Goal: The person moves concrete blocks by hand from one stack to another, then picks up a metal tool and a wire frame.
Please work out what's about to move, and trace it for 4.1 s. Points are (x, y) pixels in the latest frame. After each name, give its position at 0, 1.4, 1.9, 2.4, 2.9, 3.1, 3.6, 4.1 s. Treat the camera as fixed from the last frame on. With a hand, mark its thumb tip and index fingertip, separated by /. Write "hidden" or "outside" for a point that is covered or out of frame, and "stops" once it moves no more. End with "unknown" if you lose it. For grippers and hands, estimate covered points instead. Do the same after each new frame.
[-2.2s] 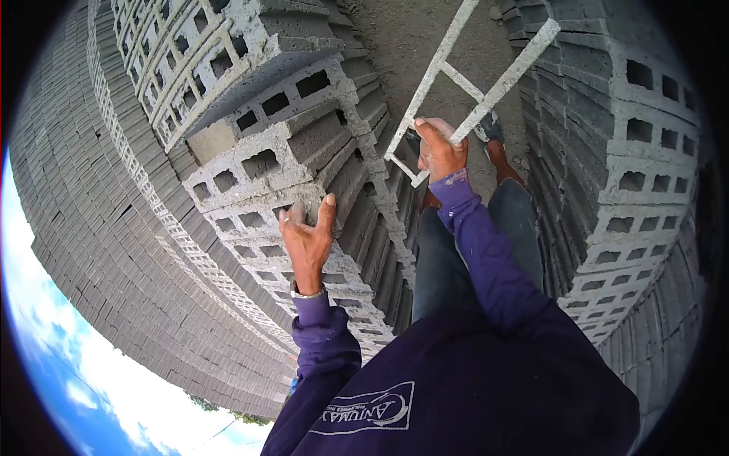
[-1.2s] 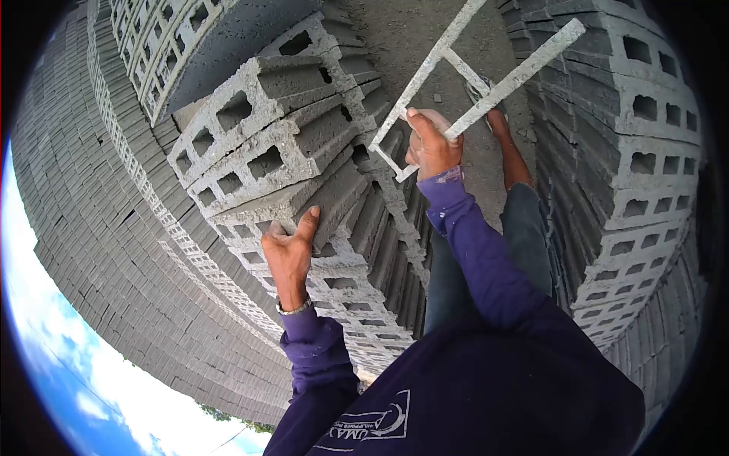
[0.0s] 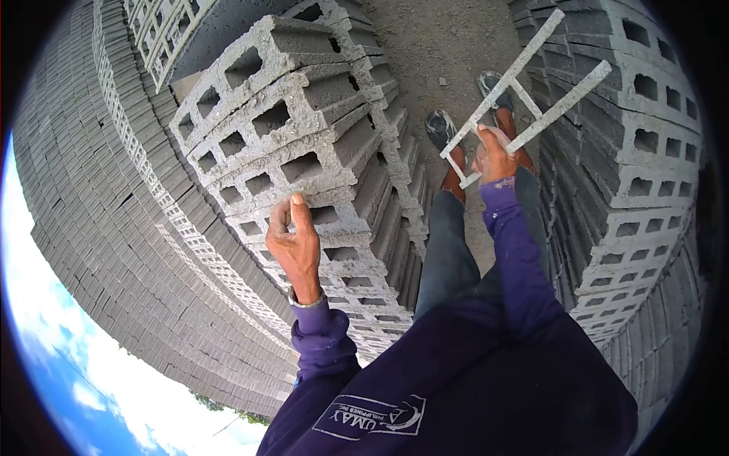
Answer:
ladder-shaped metal frame: (522, 100) (478, 100) (517, 134) (492, 164) (440, 161) (505, 167) (532, 194) (508, 223)
left hand: (301, 199)/(298, 201) (359, 209)/(345, 224) (380, 252)/(347, 250) (378, 254)/(367, 265) (378, 262)/(364, 267) (383, 247)/(368, 253) (395, 282)/(370, 282) (392, 279)/(381, 292)
right hand: (482, 128)/(477, 133) (444, 128)/(436, 133) (486, 169)/(479, 178) (461, 192)/(454, 199) (421, 190)/(417, 190) (468, 187)/(459, 191) (500, 221)/(492, 223) (476, 239)/(466, 244)

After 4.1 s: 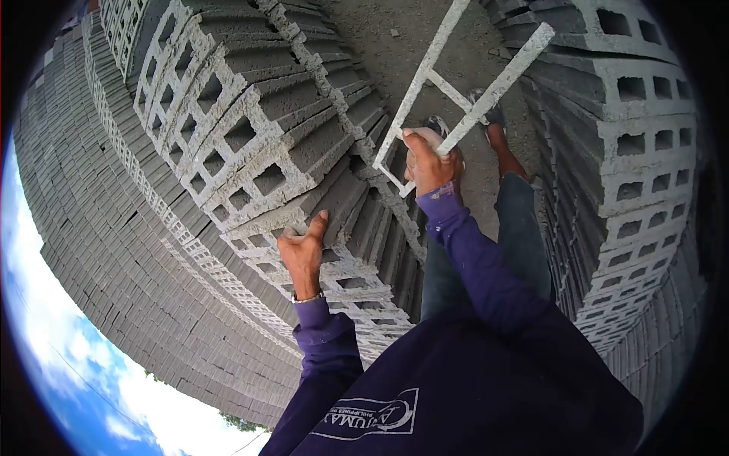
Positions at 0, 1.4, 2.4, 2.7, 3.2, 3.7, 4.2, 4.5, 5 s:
ladder-shaped metal frame: (451, 95) (493, 126) (438, 143) (391, 143) (403, 137) (402, 134) (421, 119) (478, 122) (465, 165)
left hand: (322, 206)/(314, 228) (357, 236)/(333, 249) (349, 258)/(341, 263) (349, 254)/(340, 261) (351, 253)/(341, 256) (351, 252)/(341, 261) (356, 244)/(344, 259) (347, 285)/(341, 283) (386, 265)/(365, 281)
right hand: (411, 123)/(405, 138) (460, 162)/(455, 170) (408, 178)/(402, 183) (382, 181)/(383, 182) (392, 177)/(389, 179) (396, 172)/(394, 178) (409, 154)/(407, 161) (457, 159)/(455, 168) (446, 204)/(442, 209)

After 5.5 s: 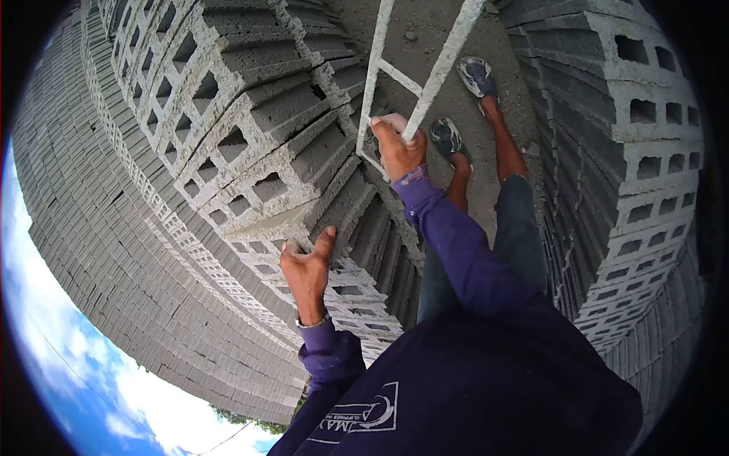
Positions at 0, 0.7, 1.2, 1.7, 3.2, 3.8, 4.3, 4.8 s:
ladder-shaped metal frame: (401, 79) (503, 128) (495, 147) (429, 153) (442, 178) (485, 196) (496, 199) (379, 337)
left hand: (328, 229)/(315, 244) (332, 269)/(320, 265) (353, 267)/(347, 268) (351, 271)/(342, 269) (356, 263)/(348, 265) (385, 280)/(358, 285) (382, 279)/(374, 285) (377, 283)/(365, 286)
right hand: (378, 121)/(374, 130) (467, 170)/(460, 177) (457, 185)/(453, 192) (404, 186)/(399, 192) (427, 211)/(422, 213) (461, 236)/(456, 237) (459, 229)/(455, 227) (368, 339)/(369, 328)

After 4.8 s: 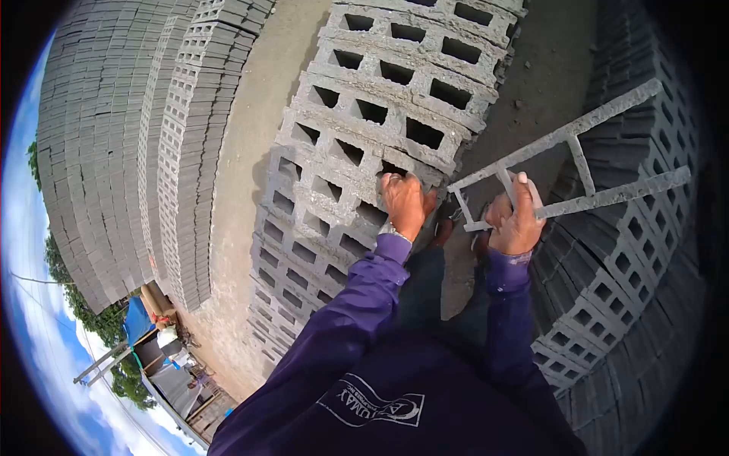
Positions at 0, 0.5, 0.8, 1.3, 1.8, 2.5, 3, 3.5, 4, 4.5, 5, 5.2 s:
ladder-shaped metal frame: (564, 165) (221, 106) (289, 103) (430, 156) (549, 211) (546, 205) (542, 202) (510, 177) (499, 168) (540, 223) (517, 242) (517, 244)
left hand: (434, 190)/(416, 185) (421, 191)/(418, 192) (419, 173)/(417, 175) (422, 189)/(416, 189) (433, 193)/(405, 196) (437, 195)/(422, 188) (444, 196)/(426, 190) (436, 197)/(423, 193) (436, 196)/(425, 190) (439, 191)/(421, 183) (405, 222)/(374, 217) (414, 229)/(397, 225)
right hand: (526, 175)/(505, 179) (221, 133)/(245, 134) (298, 146)/(310, 159) (402, 142)/(376, 144) (521, 208)/(501, 209) (523, 196)/(505, 195) (521, 194)/(500, 193) (493, 181)/(475, 180) (482, 175)/(464, 176) (517, 224)/(502, 223) (490, 246)/(476, 248) (491, 247)/(476, 248)

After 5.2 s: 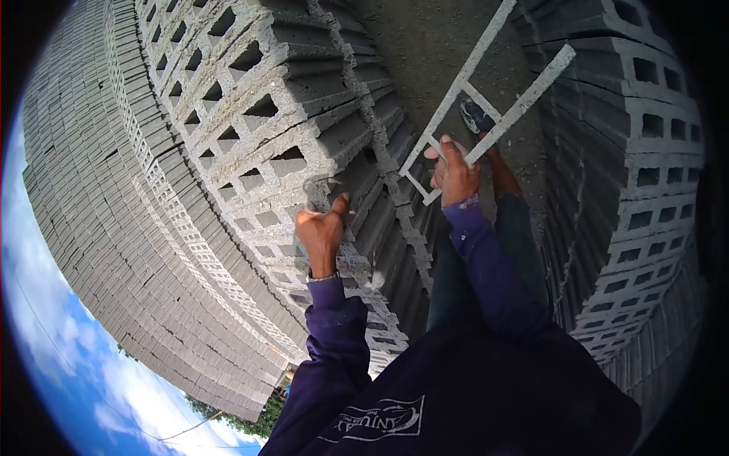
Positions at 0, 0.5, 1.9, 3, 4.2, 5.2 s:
ladder-shaped metal frame: (481, 103) (454, 80) (302, 144) (482, 114) (304, 277) (304, 277)
left hand: (344, 194)/(332, 202) (339, 188)/(327, 209) (332, 201)/(323, 210) (324, 214)/(311, 227) (359, 346)/(360, 340) (238, 104)/(247, 107)
right hand: (451, 134)/(437, 150) (393, 141)/(383, 161) (317, 179)/(325, 194) (433, 152)/(414, 171) (306, 276)/(318, 248) outside

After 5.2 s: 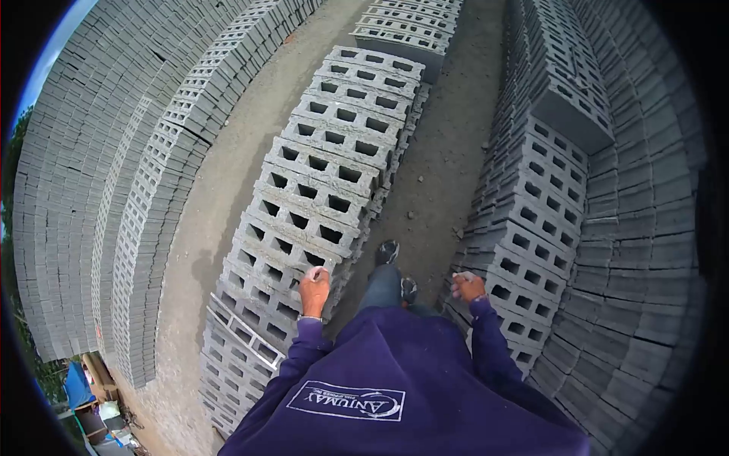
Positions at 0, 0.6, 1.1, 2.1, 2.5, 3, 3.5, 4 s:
three-hole concrete block: (375, 60) (375, 60) (375, 60) (376, 59) (388, 54) (432, 56) (552, 104) (583, 127)
left hand: (325, 269)/(322, 268) (371, 118)/(364, 118) (357, 66)/(342, 64) (338, 57)/(325, 61) (353, 44)/(343, 48) (400, 33)/(387, 32) (520, 82)/(512, 83) (564, 103)/(552, 105)
right hand: (455, 274)/(453, 279) (502, 233)/(498, 241) (538, 172)/(536, 182) (402, 58)/(410, 65) (399, 54)/(410, 67) (440, 67)/(446, 80) (564, 109)/(571, 119) (590, 134)/(595, 143)

